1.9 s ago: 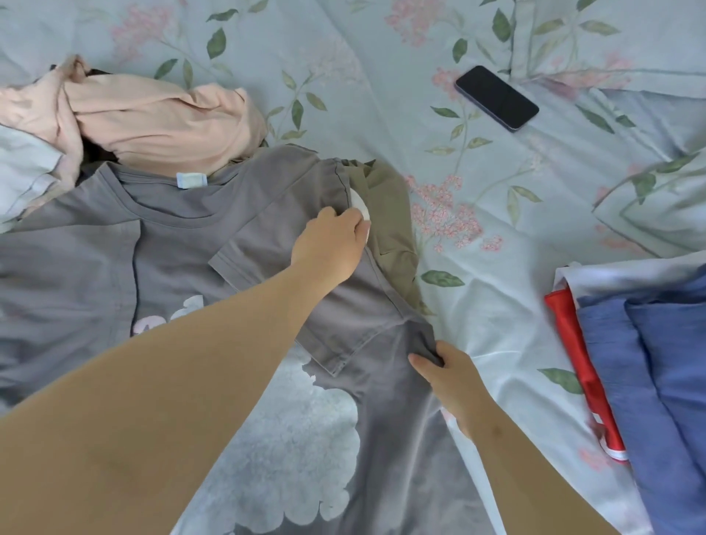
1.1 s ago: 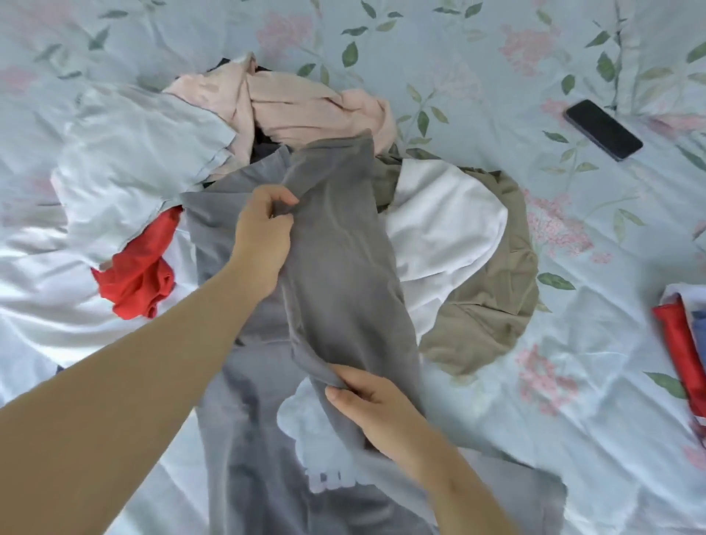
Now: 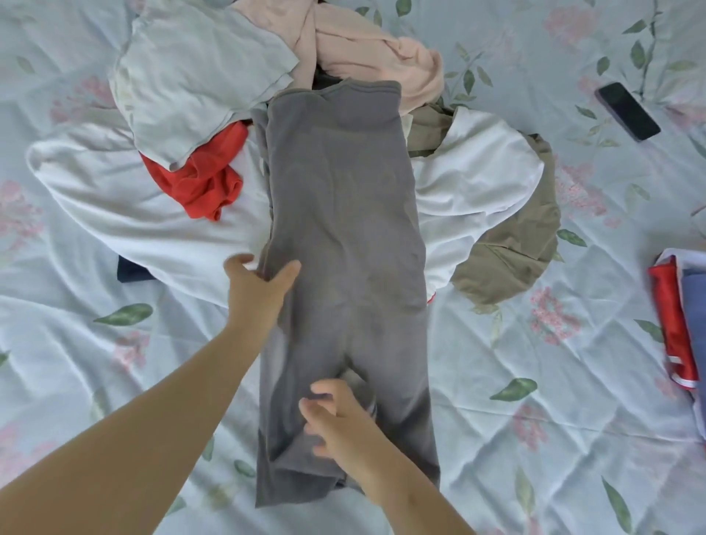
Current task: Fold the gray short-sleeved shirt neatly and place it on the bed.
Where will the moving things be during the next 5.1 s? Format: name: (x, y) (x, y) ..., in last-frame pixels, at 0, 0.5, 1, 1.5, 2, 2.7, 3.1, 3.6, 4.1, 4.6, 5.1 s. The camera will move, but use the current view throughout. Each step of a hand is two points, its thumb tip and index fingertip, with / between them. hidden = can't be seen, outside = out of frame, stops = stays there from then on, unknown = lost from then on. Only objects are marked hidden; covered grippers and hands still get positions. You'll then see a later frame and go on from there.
gray short-sleeved shirt: (344, 289) (341, 281) (344, 294) (346, 293) (350, 296) (349, 309) (348, 311) (348, 308) (362, 342) (419, 473) outside
left hand: (295, 263)/(255, 255) (292, 426)/(277, 423) (286, 433)/(289, 449) (310, 465)/(299, 478) (289, 484)/(295, 513) (294, 468)/outside (281, 520)/(265, 483) (285, 503)/(256, 493) (267, 473)/(276, 467) outside/(112, 531) outside
right hand: (300, 399)/(303, 391) (384, 490)/(389, 440) (439, 493)/(451, 500) outside/(456, 532) outside/(448, 514) outside (452, 517)/outside (451, 517)/(454, 509) (458, 481)/(446, 483) outside outside

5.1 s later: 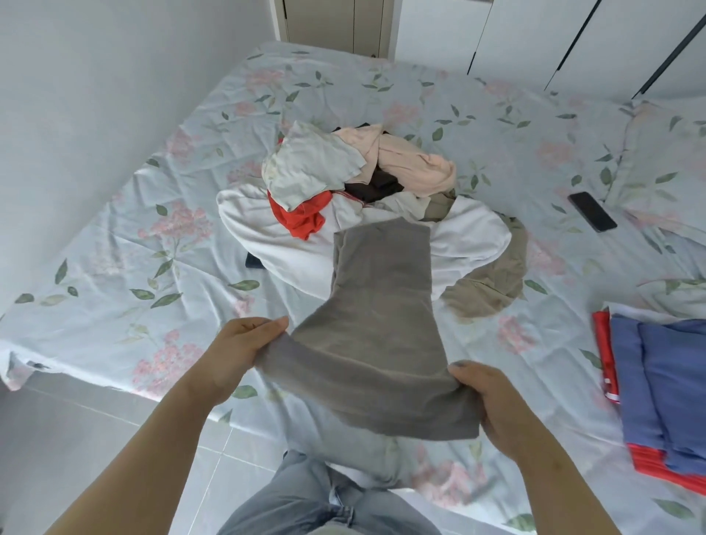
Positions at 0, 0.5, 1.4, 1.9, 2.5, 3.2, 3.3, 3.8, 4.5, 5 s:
gray short-sleeved shirt: (378, 336) (370, 353) (376, 334) (378, 323) (377, 308) (377, 314) (374, 323) (372, 337) (379, 301) (362, 390)
left hand: (292, 318)/(286, 344) (294, 351)/(294, 368) (339, 304)/(343, 267) (365, 254)/(364, 253) (343, 273)/(319, 258) (320, 363)/(315, 361) (317, 374)/(311, 374) (339, 335)/(322, 339) (330, 306)/(330, 290) (322, 377)/(308, 373)
right hand: (445, 365)/(453, 388) (436, 391)/(430, 403) (424, 315)/(445, 305) (428, 303)/(438, 299) (429, 302)/(453, 293) (405, 382)/(405, 385) (409, 393)/(407, 398) (405, 360)/(409, 364) (446, 311)/(433, 307) (404, 410)/(409, 417)

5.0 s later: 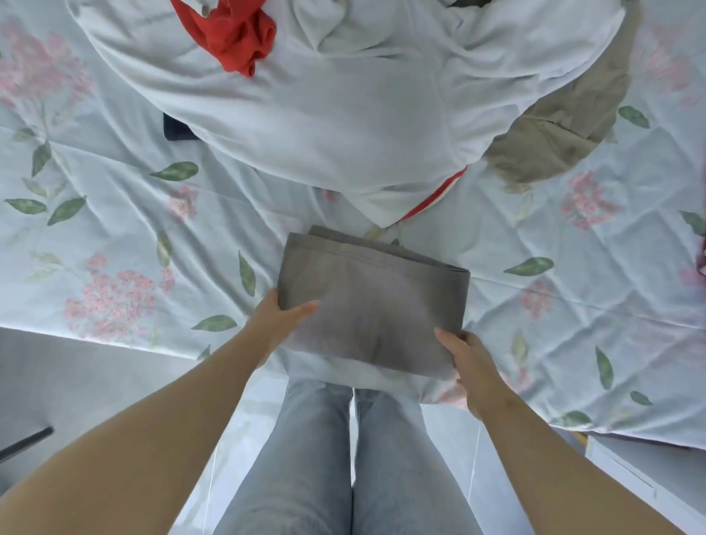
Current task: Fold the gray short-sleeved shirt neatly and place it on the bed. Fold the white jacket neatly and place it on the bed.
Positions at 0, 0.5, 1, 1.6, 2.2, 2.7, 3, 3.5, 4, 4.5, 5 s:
gray short-sleeved shirt: (373, 303) (373, 307) (385, 284) outside outside outside outside stops
white jacket with red stripes: (353, 99) (353, 99) (353, 99) (353, 99) (353, 99) (353, 99) (353, 99) (353, 99) (353, 99) (353, 99) outside
left hand: (317, 300)/(298, 292) (331, 286)/(291, 275) (334, 219)/(333, 228) outside/(700, 169) outside outside outside (526, 196)/(510, 169) (384, 189)/(380, 163) (357, 165)/(355, 147) (364, 18)/outside
right hand: (433, 329)/(438, 331) (435, 289)/(451, 295) (498, 262)/(468, 272) outside outside outside outside (642, 227)/(646, 198) (494, 218)/(505, 198) (463, 121)/(474, 143) outside

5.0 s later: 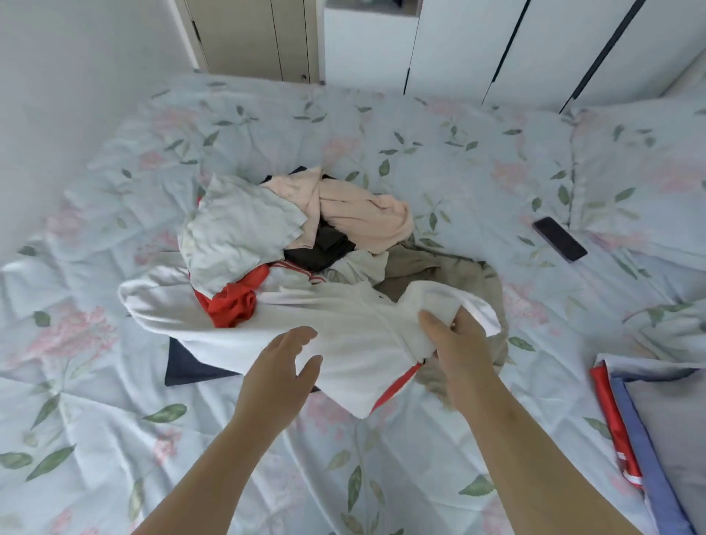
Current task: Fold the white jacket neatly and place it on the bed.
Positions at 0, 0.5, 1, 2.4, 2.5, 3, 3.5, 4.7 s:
white jacket with red stripes: (331, 331) (487, 291) (575, 466) (386, 327) (380, 351) (378, 357) (475, 178) (410, 404)
left hand: (315, 352)/(315, 326) outside/(620, 195) outside (397, 91)/(488, 144) (408, 167)/(454, 194) (347, 163)/(420, 206) unknown
right hand: (421, 309)/(422, 302) outside outside (571, 270)/(577, 284) (514, 333)/(496, 358) (471, 341)/(462, 326) unknown

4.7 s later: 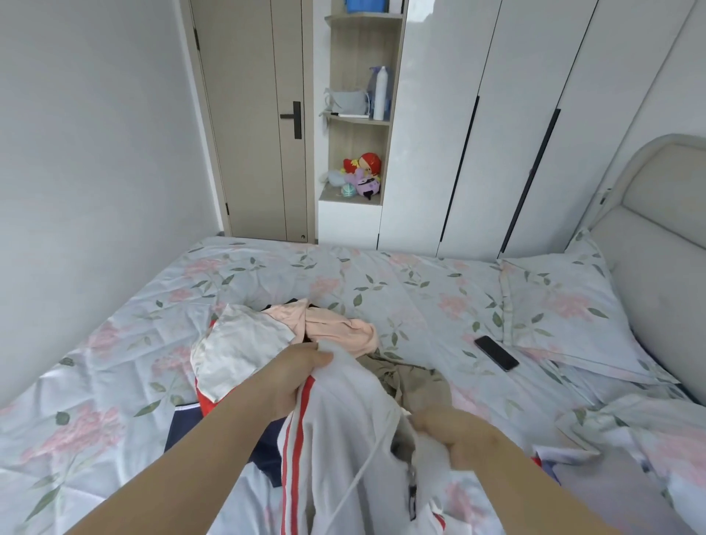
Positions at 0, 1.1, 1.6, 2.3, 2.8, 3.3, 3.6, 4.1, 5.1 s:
white jacket with red stripes: (353, 452) (379, 458) (381, 408) (389, 387) (393, 444) (440, 460) outside outside (322, 388)
left hand: (327, 360)/(340, 357) (374, 380)/(362, 374) (362, 313)/(363, 295) (320, 286)/(327, 281) (305, 351)/(312, 339) (288, 280)/(300, 278) (199, 279)/(227, 263) (154, 377)/(181, 310) (287, 317)/(276, 290)
right hand: (403, 434)/(403, 437) (392, 358)/(392, 351) (371, 343)/(372, 342) (454, 308)/(456, 299) (456, 360)/(448, 365) (548, 297)/(549, 308) (584, 378)/(520, 323) (488, 459)/(457, 341) (359, 304)/(377, 284)

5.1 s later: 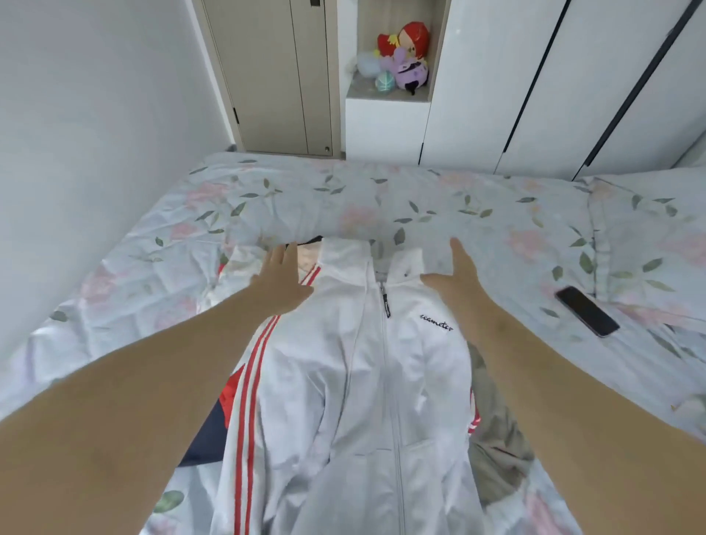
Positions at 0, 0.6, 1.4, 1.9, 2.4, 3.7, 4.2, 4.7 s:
white jacket with red stripes: (364, 397) (350, 405) (323, 379) (342, 409) (347, 426) (349, 449) (349, 447) (361, 458)
left hand: (309, 285)/(289, 242) (262, 396)/(247, 370) (185, 303)/(187, 293) (269, 456)/(255, 425) outside outside outside outside
right hand: (423, 270)/(450, 235) (332, 408)/(342, 375) (312, 398)/(335, 368) (322, 481)/(337, 436) outside outside outside outside

